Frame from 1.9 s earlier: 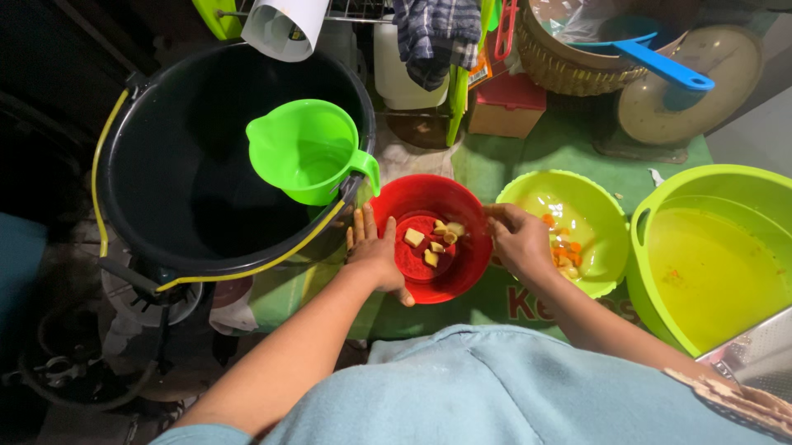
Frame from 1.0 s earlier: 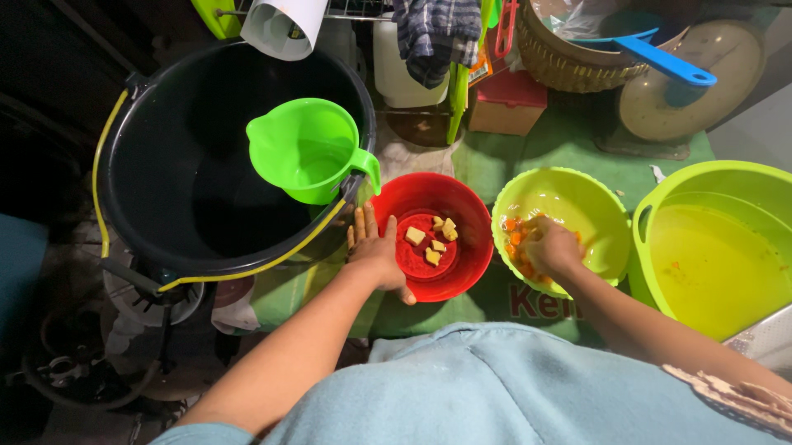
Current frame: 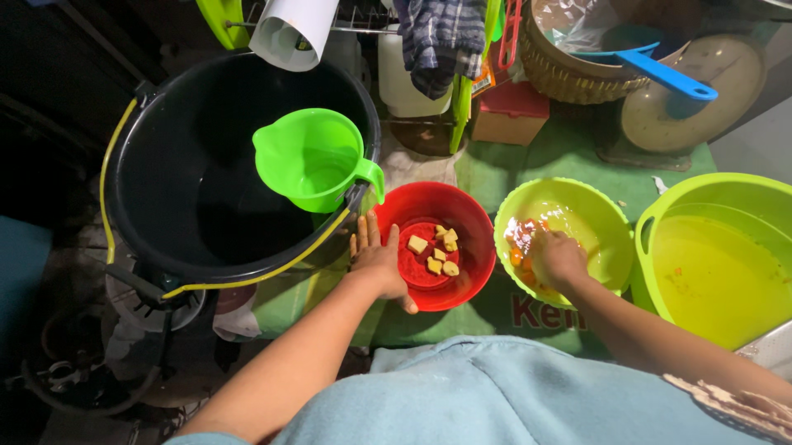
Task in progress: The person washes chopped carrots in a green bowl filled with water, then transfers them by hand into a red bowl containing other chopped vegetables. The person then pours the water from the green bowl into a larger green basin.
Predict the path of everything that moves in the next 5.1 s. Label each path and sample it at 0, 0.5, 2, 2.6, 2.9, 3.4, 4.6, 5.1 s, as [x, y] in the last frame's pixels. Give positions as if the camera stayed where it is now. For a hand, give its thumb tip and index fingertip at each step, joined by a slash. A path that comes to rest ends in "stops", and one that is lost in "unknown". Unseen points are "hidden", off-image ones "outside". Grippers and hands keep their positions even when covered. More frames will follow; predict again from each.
small pale vegetable chunk: hidden hidden hidden [528, 211] [480, 219] [455, 236] stops
right hand: [533, 244]/[537, 237] [532, 258]/[528, 253] [530, 244]/[536, 235] [514, 208]/[523, 201] [469, 220]/[475, 207] [543, 254]/[555, 233] [469, 230]/[470, 216] [547, 266]/[555, 256]

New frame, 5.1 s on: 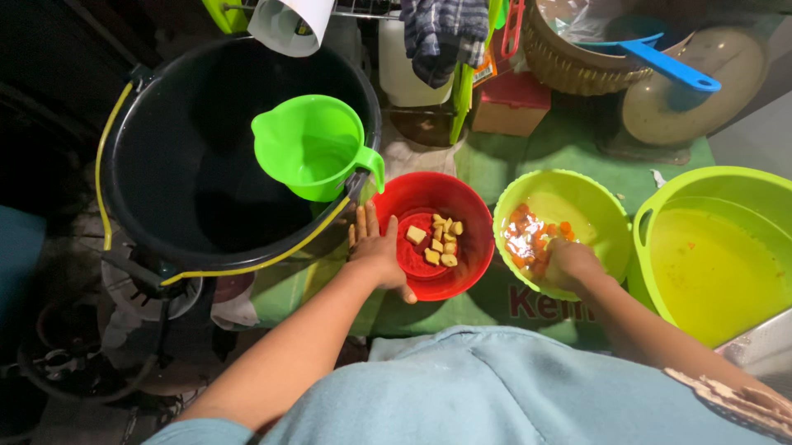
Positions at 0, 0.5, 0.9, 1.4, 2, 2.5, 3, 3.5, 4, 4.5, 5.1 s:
knobbly pale vegetable chunk: hidden hidden [546, 229] [472, 234] [410, 251] stops
long pale vegetable chunk: hidden hidden hidden hidden hidden [534, 225] [435, 252] [422, 268] stops
square pale vegetable chunk: hidden hidden hidden hidden hidden hidden hidden hidden [529, 230] [423, 232] [414, 220]
right hand: [547, 263]/[556, 253] [539, 277]/[544, 268] [535, 240]/[544, 236] [468, 233]/[474, 229] [540, 272]/[535, 265] [527, 231]/[528, 222] [506, 223]/[502, 214] [515, 256]/[514, 248] [512, 244]/[522, 227] [497, 222]/[498, 214] [522, 268]/[529, 259]

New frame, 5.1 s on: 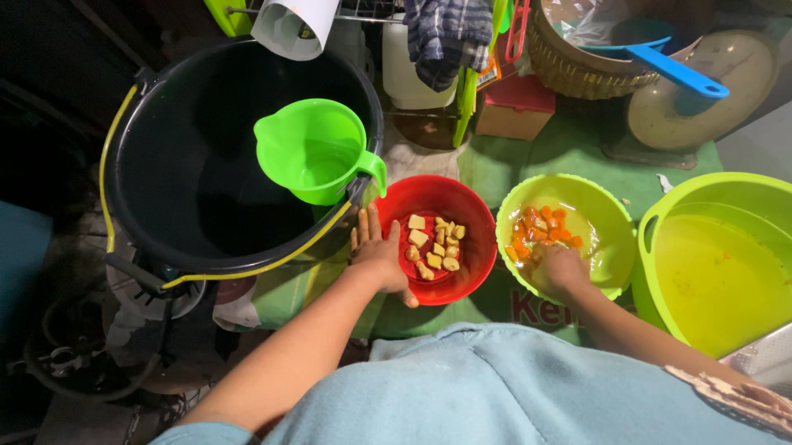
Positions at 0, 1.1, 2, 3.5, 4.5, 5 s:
pale vegetable chunk: hidden hidden [474, 221] [425, 251] stops
orange carrot piece: hidden hidden hidden [517, 216] [442, 246] [442, 246]
right hand: [527, 270]/[533, 260] [533, 249]/[535, 225] [472, 225]/[478, 211] [501, 218]/[508, 212] [525, 263]/[528, 249] [533, 238]/[529, 229]

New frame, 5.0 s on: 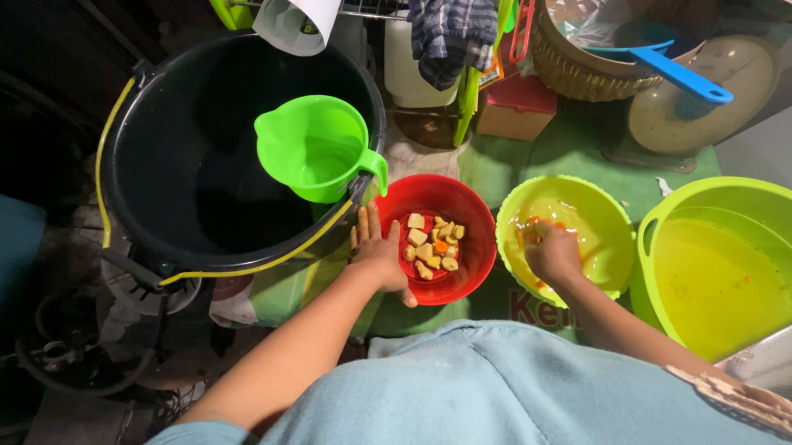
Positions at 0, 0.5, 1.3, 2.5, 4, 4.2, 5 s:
orange carrot piece: [530, 232] [468, 229] [431, 239] stops
right hand: [531, 241]/[527, 232] [483, 233]/[475, 215] [530, 257]/[538, 236] [495, 230]/[495, 224] [493, 232]/[496, 222] [525, 248]/[528, 235] [510, 231]/[522, 223]

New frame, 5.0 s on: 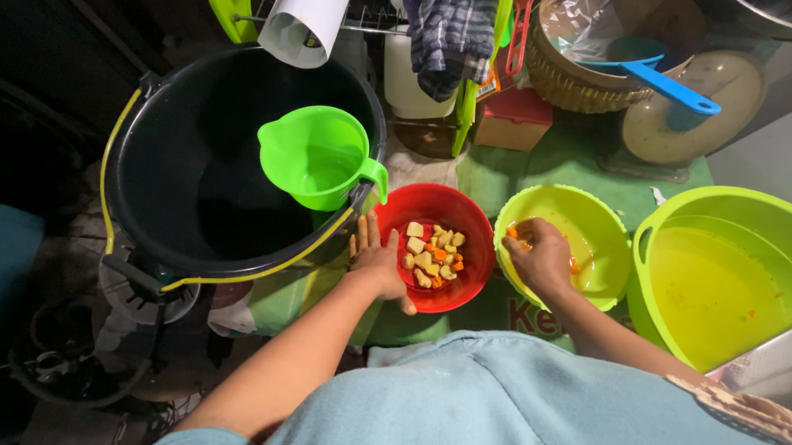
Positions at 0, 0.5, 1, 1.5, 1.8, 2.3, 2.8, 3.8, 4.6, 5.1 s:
orange carrot piece: [512, 232] [452, 256] [452, 256] [452, 256] hidden hidden hidden hidden hidden hidden
orange carrot piece: hidden hidden hidden [522, 237] [432, 245] [401, 239] stops
right hand: [507, 240]/[520, 232] [488, 243]/[490, 234] [529, 278]/[533, 266] [506, 236]/[514, 229] [485, 238]/[486, 228] [521, 274]/[522, 263] [520, 253]/[524, 243] [518, 270]/[518, 263] [495, 227]/[494, 224] [530, 281]/[530, 275]

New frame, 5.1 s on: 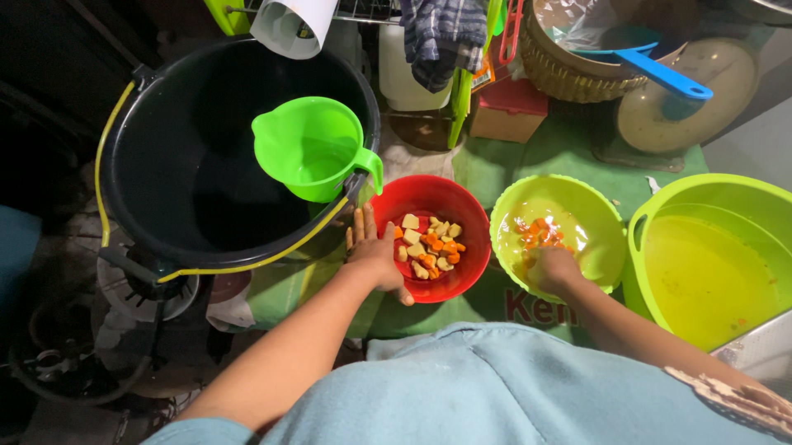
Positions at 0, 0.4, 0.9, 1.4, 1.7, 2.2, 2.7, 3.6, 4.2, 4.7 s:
right hand: [526, 271]/[527, 265] [513, 234]/[517, 227] [500, 235]/[497, 224] [528, 274]/[533, 264] [525, 248]/[530, 241] [509, 237]/[511, 233] [528, 270]/[526, 265] [511, 233]/[511, 223] [520, 265]/[525, 251] [473, 227]/[479, 210]

